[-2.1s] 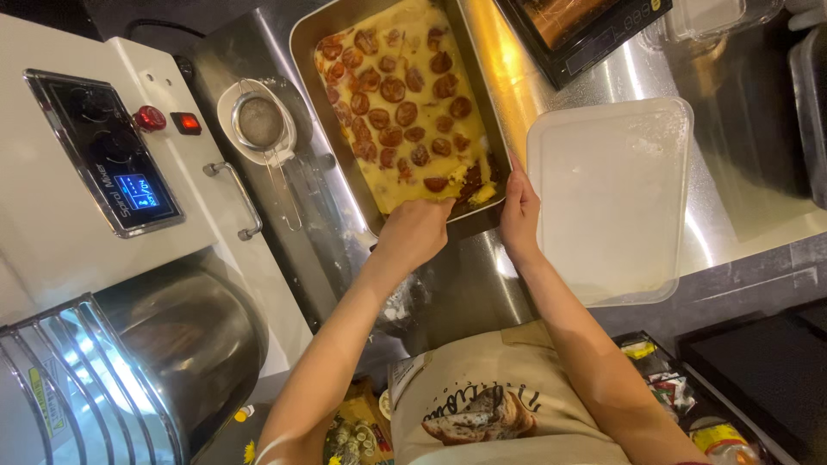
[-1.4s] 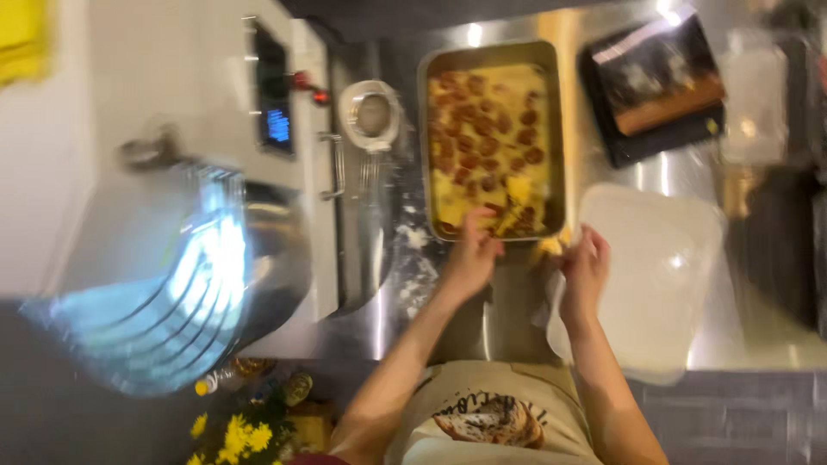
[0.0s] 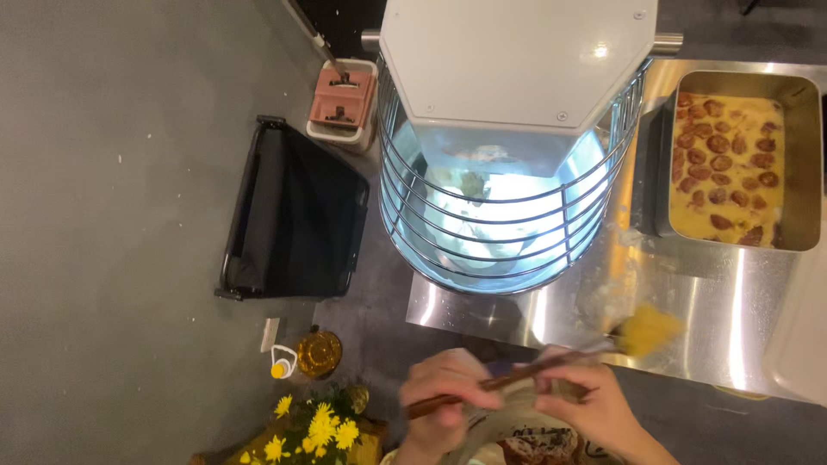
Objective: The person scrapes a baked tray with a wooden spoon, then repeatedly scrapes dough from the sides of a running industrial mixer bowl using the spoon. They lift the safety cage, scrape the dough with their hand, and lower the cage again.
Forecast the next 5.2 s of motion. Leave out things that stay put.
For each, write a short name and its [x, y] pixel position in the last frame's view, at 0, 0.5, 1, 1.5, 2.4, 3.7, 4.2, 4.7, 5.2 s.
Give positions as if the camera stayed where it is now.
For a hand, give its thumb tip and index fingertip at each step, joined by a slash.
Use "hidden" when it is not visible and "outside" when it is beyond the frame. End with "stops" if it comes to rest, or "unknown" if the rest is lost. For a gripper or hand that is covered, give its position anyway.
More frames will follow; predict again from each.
long wooden spoon: [530, 371] [374, 276] [381, 226] [408, 185] [452, 184] [454, 198] stops
lump of yellow butter: [649, 331] [481, 237] [482, 207] [470, 197] hidden hidden hidden hidden hidden
left hand: [449, 411]/[485, 400] [257, 303]/[318, 288] [291, 217]/[340, 228] [382, 157]/[402, 179] [453, 190]/[449, 190] [421, 203]/[438, 194] [410, 204]/[415, 203] [413, 207]/[423, 196] [413, 207]/[422, 199]
right hand: [532, 406]/[521, 373] [524, 355]/[513, 321] [544, 336]/[538, 302] [528, 326]/[529, 296] [541, 316]/[540, 296] [549, 302]/[543, 288] [545, 291]/[544, 273] [516, 240]/[505, 211] [512, 240]/[497, 212]

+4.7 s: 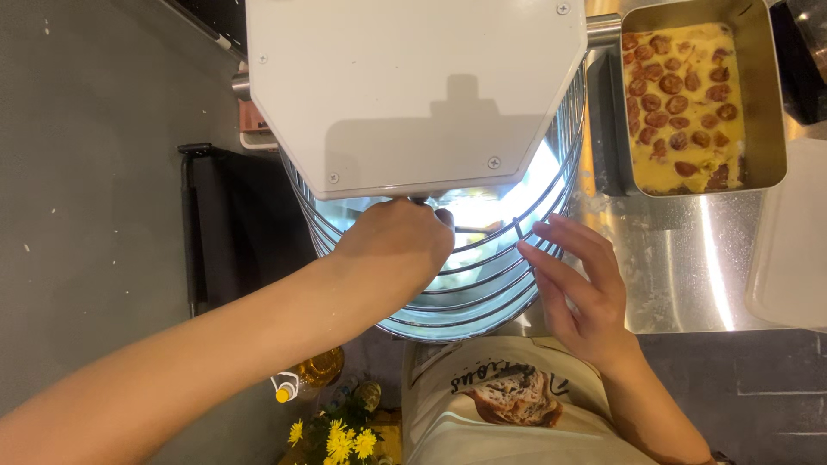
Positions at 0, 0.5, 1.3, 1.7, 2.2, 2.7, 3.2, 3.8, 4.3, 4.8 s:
long wooden spoon: [457, 229] [456, 228] [457, 238] [447, 249] [440, 244] [401, 243] [273, 338] [562, 386] [688, 227] [682, 177]
left hand: [412, 251]/[419, 233] [412, 250]/[419, 235] [406, 256]/[413, 254] [397, 268]/[407, 264] [389, 266]/[404, 242] [349, 271]/[381, 232] [237, 381]/[263, 344] [494, 421]/[503, 412] [629, 278]/[634, 251] [645, 205]/[643, 191]
right hand: [539, 269]/[522, 245] [532, 266]/[512, 245] [534, 265]/[512, 245] [532, 264]/[512, 245] [533, 268]/[514, 248] [552, 283]/[531, 259] [625, 316]/[617, 304] [697, 299]/[706, 281] [793, 271]/[800, 252] [741, 197]/[753, 177]

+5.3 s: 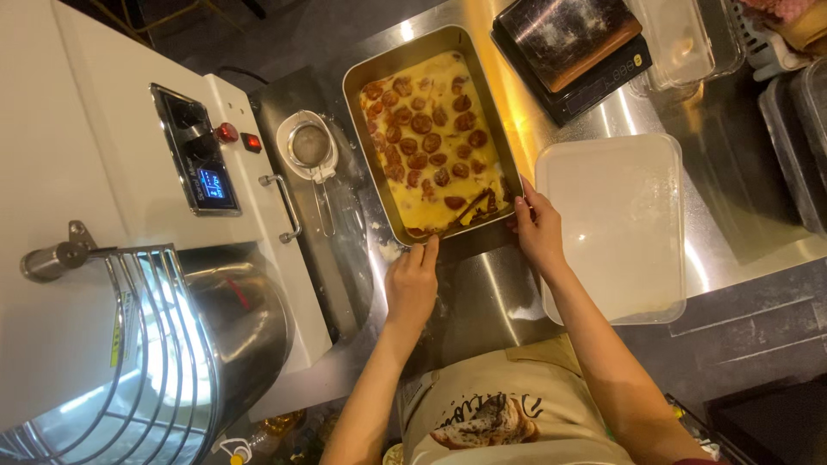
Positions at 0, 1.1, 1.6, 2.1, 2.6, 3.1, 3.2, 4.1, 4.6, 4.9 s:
long wooden spoon: [454, 220] [435, 217] [445, 193] [442, 205] [435, 202] [431, 209] [431, 209] [434, 227] [419, 274] [263, 450]
lump of yellow butter: hidden hidden hidden hidden hidden hidden hidden [471, 217] [478, 223] [309, 364]
left hand: [424, 261]/[432, 234] [383, 246]/[398, 221] [404, 223]/[422, 197] [398, 226]/[416, 205] [393, 229]/[411, 203] [393, 237]/[410, 212] [392, 233]/[409, 210] [397, 246]/[401, 235] [385, 304]/[391, 291] outside

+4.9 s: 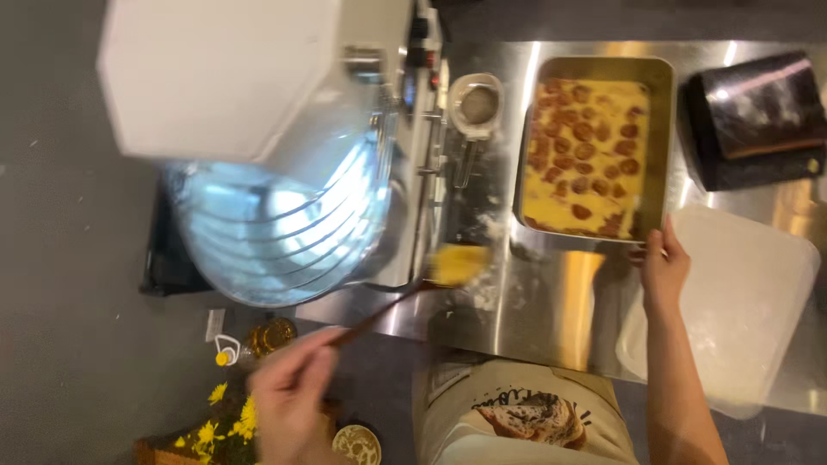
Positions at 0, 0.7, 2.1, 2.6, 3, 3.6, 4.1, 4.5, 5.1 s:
long wooden spoon: [381, 311] [139, 272] [290, 257] [296, 248] [293, 233] [298, 239] [299, 250] [293, 251] [284, 250]
lump of yellow butter: [457, 264] [216, 245] hidden hidden hidden hidden hidden hidden hidden
left hand: [329, 351]/[332, 330] [78, 306]/[78, 288] [253, 253]/[274, 244] [260, 255]/[274, 240] [259, 249]/[280, 223] [271, 252]/[286, 233] [267, 257]/[277, 252] [265, 260]/[270, 253] [254, 261]/[258, 256]
right hand: [652, 235]/[663, 219] [676, 318]/[701, 310] [623, 343]/[630, 330] [615, 326]/[620, 315] [514, 290]/[512, 277] [371, 316]/[357, 292] stops

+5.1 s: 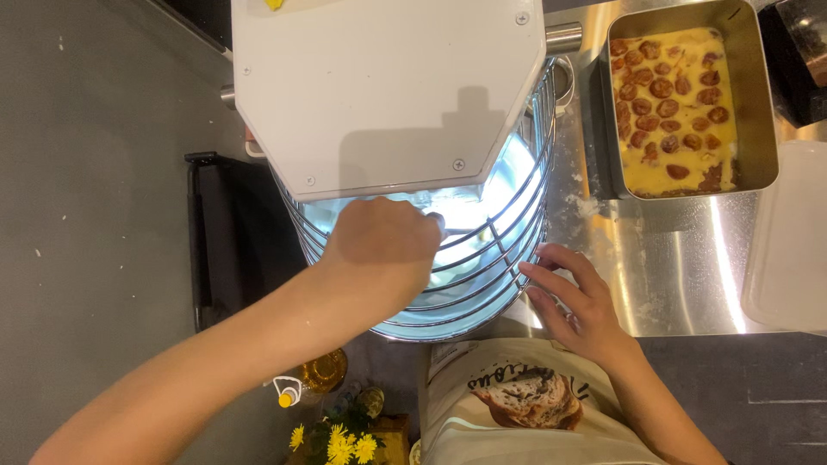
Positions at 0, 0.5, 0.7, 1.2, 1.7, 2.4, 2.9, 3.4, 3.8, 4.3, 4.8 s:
long wooden spoon: [446, 231] [433, 231] [422, 233] [455, 227] [450, 225] [444, 224] [436, 253] [413, 231] [404, 240] [407, 223] [420, 235]
left hand: [409, 250]/[412, 244] [396, 241]/[400, 237] [411, 237]/[408, 234] [406, 243]/[444, 213] [403, 244]/[418, 227] [408, 244]/[411, 236] [387, 253]/[400, 250] [372, 254]/[393, 221] [410, 254]/[409, 243] [418, 225]/[407, 218] [441, 230]/[424, 233]

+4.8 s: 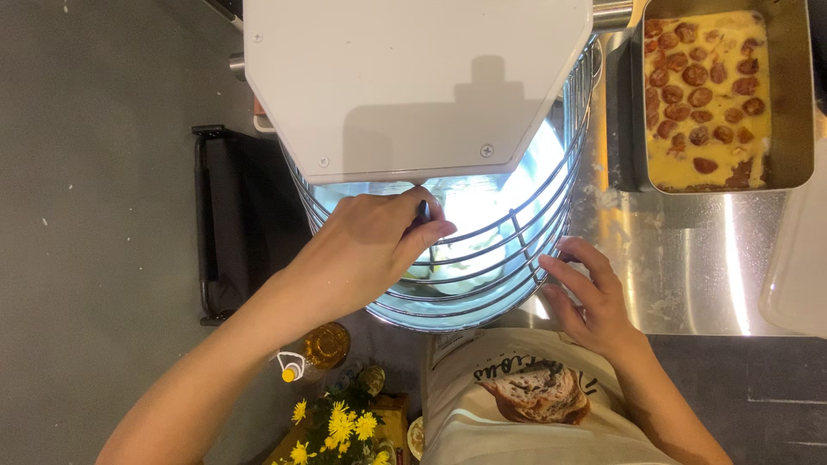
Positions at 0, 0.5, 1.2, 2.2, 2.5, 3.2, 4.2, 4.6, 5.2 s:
long wooden spoon: [428, 232] [454, 230] [440, 217] [418, 223] [467, 230] [456, 234] [383, 239] [401, 240] [451, 226]
left hand: [450, 228]/[431, 230] [475, 231]/[462, 224] [462, 224]/[465, 219] [445, 213]/[415, 221] [479, 220]/[470, 226] [478, 219]/[447, 235] [361, 235]/[350, 229] [358, 253]/[370, 230] [412, 238]/[426, 223]

